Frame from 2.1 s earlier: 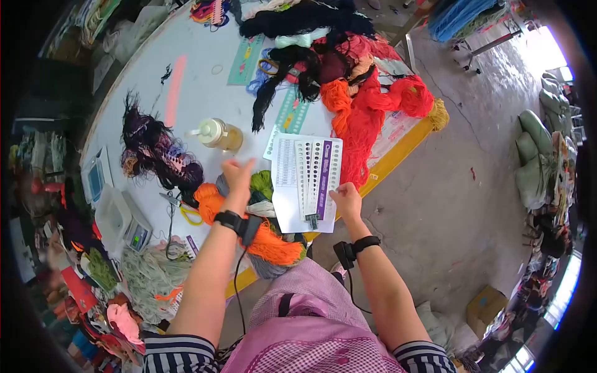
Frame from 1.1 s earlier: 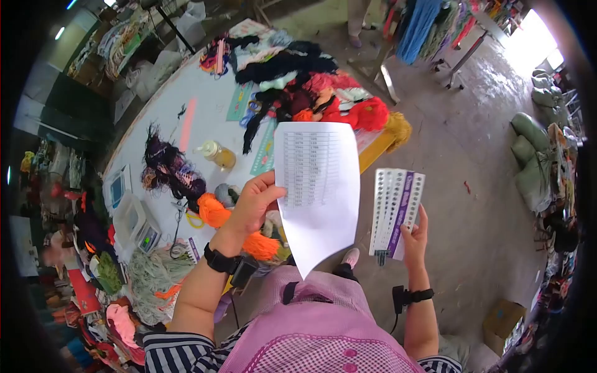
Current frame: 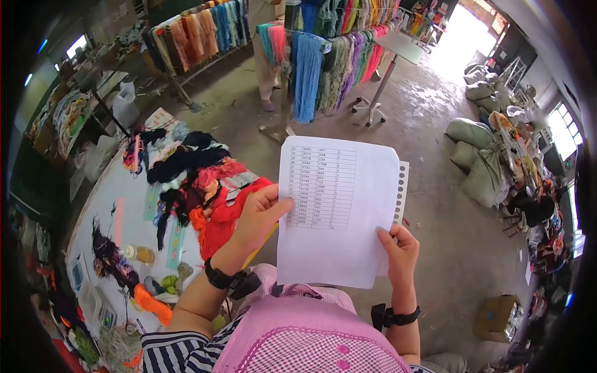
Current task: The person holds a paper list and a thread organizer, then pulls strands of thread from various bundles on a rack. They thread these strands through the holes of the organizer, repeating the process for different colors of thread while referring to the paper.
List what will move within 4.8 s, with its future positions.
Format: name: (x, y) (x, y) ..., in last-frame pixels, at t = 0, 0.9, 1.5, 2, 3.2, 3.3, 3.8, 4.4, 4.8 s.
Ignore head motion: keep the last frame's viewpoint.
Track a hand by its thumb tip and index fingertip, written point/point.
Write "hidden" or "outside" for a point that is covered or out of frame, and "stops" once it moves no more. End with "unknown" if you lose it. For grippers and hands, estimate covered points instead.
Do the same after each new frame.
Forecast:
white printed paper list: (336, 211) (423, 122) (308, 74) (229, 54) (204, 14) (206, 11) outside outside outside
white and purple thread organizer cards: (400, 200) (435, 133) (331, 78) (237, 55) (215, 14) (217, 10) outside outside outside
left hand: (290, 203)/(299, 189) (372, 107)/(372, 106) (270, 83)/(269, 83) (201, 79)/(200, 80) (195, 21)/(195, 22) (197, 18)/(198, 18) (218, 2)/(218, 2) outside outside
right hand: (379, 232)/(381, 236) (427, 157)/(431, 161) (335, 97)/(338, 97) (246, 65)/(248, 68) (214, 19)/(215, 21) (216, 15)/(217, 16) (234, 2)/(235, 4) outside outside

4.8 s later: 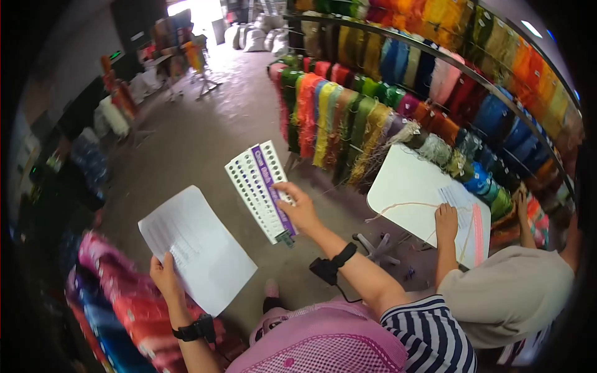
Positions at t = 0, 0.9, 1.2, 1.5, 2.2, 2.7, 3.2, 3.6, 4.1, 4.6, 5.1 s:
white printed paper list: (198, 247) (384, 113) (393, 121) (381, 134) (398, 129) stops
white and purple thread organizer cards: (263, 192) (389, 151) (419, 148) (392, 161) (388, 154) (392, 150) (392, 150) (394, 152) (393, 142) (398, 148) (399, 149)
pale green thread strand: hidden hidden hidden hidden hidden (336, 100) (375, 120) (408, 139) (382, 151) stops
left hand: (167, 254)/(167, 247) (381, 143)/(385, 144) (401, 141)/(408, 142) (380, 147)/(383, 148) (322, 92)/(320, 91) (341, 124)/(343, 124) (346, 154)/(346, 156) (378, 150)/(379, 152) (376, 150)/(380, 150) (377, 149)/(381, 151) (382, 150)/(384, 151)
right hand: (278, 203)/(275, 188) (405, 159)/(404, 159) (427, 155)/(426, 151) (402, 165)/(405, 168) (398, 163)/(403, 161) (340, 106)/(339, 110) (523, 146)/(526, 151) (432, 123)/(433, 121) (384, 149)/(386, 148) stops

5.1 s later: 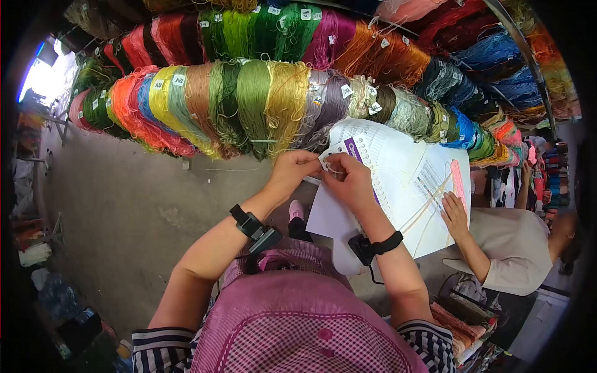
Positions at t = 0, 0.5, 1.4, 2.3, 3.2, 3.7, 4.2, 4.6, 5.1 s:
white and purple thread organizer cards: (354, 160) (353, 156) (356, 159) (366, 188) (366, 188) (356, 182) (348, 186) (348, 187) (353, 169)
pale green thread strand: (328, 166) (329, 165) (229, 174) hidden hidden hidden hidden hidden hidden
pale green thread strand: hidden hidden hidden (175, 123) (312, 168) (333, 158) (331, 164) stops
left hand: (319, 164)/(322, 158) (316, 164)/(319, 163) (146, 166)/(141, 161) (166, 133)/(174, 133) (266, 171)/(271, 172) (328, 161)/(326, 153) (327, 165)/(329, 160) (327, 167)/(328, 158) (322, 166)/(324, 163)
right hand: (325, 173)/(328, 162) (327, 171)/(332, 160) (331, 171)/(338, 163) (281, 179)/(286, 178) (485, 216)/(482, 214) (352, 160)/(350, 159) (344, 166)/(346, 163) (343, 169)/(344, 165) (337, 177)/(343, 166)

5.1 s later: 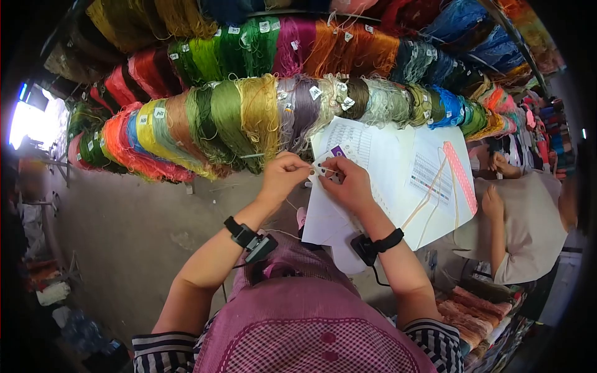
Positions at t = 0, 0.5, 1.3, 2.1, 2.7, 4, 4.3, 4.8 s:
white and purple thread organizer cards: (336, 168) (335, 161) (322, 175) (322, 219) (322, 219) (345, 190) stops
pale green thread strand: (319, 170) (326, 172) (252, 174) hidden hidden hidden hidden hidden
pale green thread strand: hidden hidden hidden (163, 170) (217, 191) (328, 163) (326, 166) (336, 168)
left hand: (307, 170)/(307, 167) (327, 189)/(325, 180) (136, 133)/(133, 134) (183, 196)/(183, 195) (269, 241)/(274, 239) (312, 164)/(311, 166) (319, 177)/(323, 170) (326, 165)/(334, 164)
right hand: (322, 178)/(326, 166) (321, 171)/(333, 158) (323, 177)/(326, 170) (247, 200)/(249, 198) (263, 223)/(263, 217) (347, 166)/(346, 162) (337, 165)/(338, 162) (344, 161)/(346, 158)

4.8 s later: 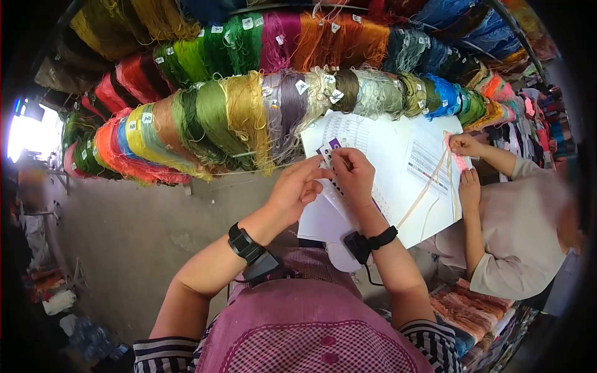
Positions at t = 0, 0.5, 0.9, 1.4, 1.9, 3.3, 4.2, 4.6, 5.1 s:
white and purple thread organizer cards: (336, 185) (338, 181) (342, 184) (327, 194) (334, 191) (322, 164) (345, 177) stops
pale green thread strand: (327, 164) (320, 166) (311, 170) (300, 165) (320, 173) (229, 181) hidden hidden hidden
left hand: (316, 161)/(324, 160) (318, 164)/(321, 164) (301, 172)/(302, 168) (284, 163)/(289, 161) (315, 178)/(317, 178) (192, 203)/(196, 202) (99, 183)/(97, 181) (110, 177)/(109, 172) (105, 163)/(102, 167)
right hand: (336, 156)/(337, 153) (322, 171)/(326, 163) (314, 175)/(316, 165) (315, 170)/(315, 164) (326, 163)/(328, 154) (323, 165)/(330, 155) (145, 171)/(140, 166) (111, 159)/(103, 149) (109, 163)/(98, 146)

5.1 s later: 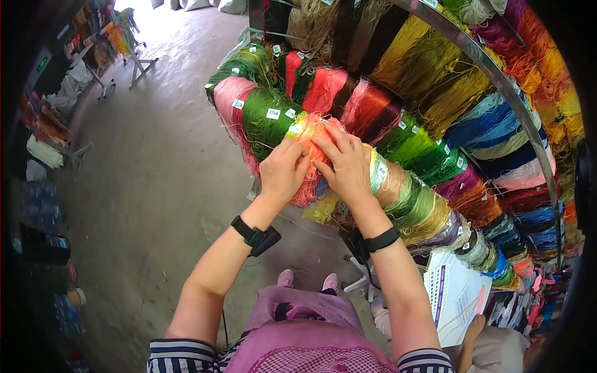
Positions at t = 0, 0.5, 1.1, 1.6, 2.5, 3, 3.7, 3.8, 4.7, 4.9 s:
orange thread strand: hidden hidden hidden hidden (278, 183) (180, 285) hidden hidden hidden hidden
orange thread strand: hidden hidden hidden hidden hidden hidden hidden hidden (287, 173) (258, 190)
left hand: (306, 155)/(301, 155) (305, 151)/(305, 144) (300, 158)/(303, 152) (318, 154)/(314, 151) (247, 215)/(243, 217) (203, 245)/(206, 245) (317, 153)/(310, 153) (317, 157)/(309, 158) (267, 191)/(266, 198) (212, 231)/(213, 239)
right hand: (318, 164)/(325, 140) (332, 168)/(330, 149) (337, 167)/(326, 154) (339, 173)/(331, 164) (330, 157)/(327, 131) (334, 156)/(330, 133) (338, 155)/(331, 133) (338, 154)/(331, 133) (331, 154)/(329, 130) (328, 155)/(328, 129)

